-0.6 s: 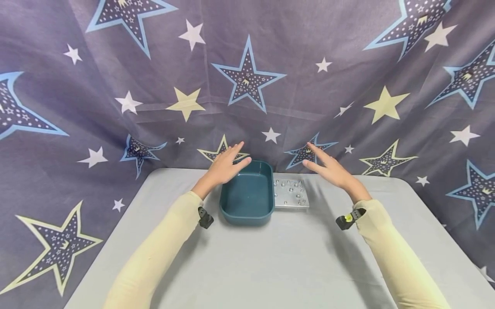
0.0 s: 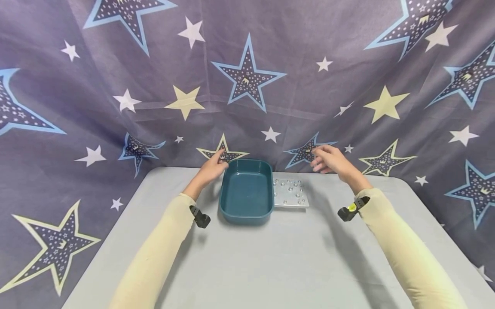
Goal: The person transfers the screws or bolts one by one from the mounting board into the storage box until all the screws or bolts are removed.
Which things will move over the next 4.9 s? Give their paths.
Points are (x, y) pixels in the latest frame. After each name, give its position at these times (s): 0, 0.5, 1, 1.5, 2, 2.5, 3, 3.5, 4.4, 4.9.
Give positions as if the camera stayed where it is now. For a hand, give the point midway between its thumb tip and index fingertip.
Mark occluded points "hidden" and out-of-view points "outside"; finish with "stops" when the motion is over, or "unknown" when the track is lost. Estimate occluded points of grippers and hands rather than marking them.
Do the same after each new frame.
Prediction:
left hand: (219, 156) (218, 167) (220, 174) stops
right hand: (306, 152) (300, 158) (298, 166) (297, 172) (297, 180) (286, 187) (280, 195) (280, 198) stops

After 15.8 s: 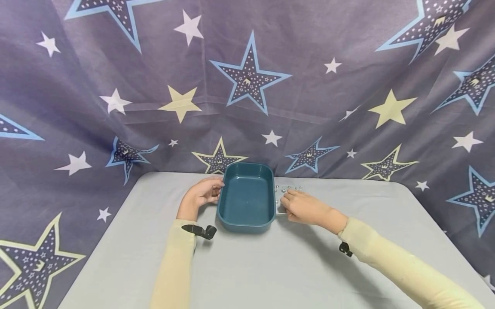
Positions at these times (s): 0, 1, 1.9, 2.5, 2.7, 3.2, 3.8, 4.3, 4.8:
small silver screw: hidden hidden (266, 174) (255, 160) (252, 160) (248, 166) (241, 173) (237, 179) (236, 183)
right hand: (281, 209) (280, 203) (262, 170) (248, 156) (246, 155) (241, 161) (235, 169) (232, 176) (231, 180)

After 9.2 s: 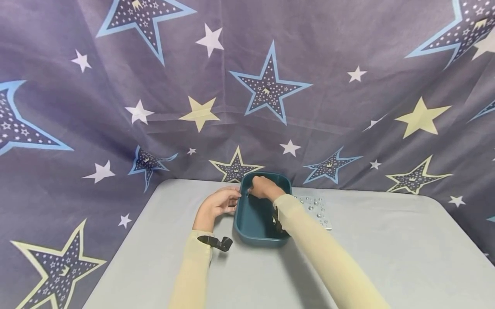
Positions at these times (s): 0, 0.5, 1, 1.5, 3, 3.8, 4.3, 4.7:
right hand: (245, 192) (254, 191) (279, 200) (312, 210) (314, 221) stops

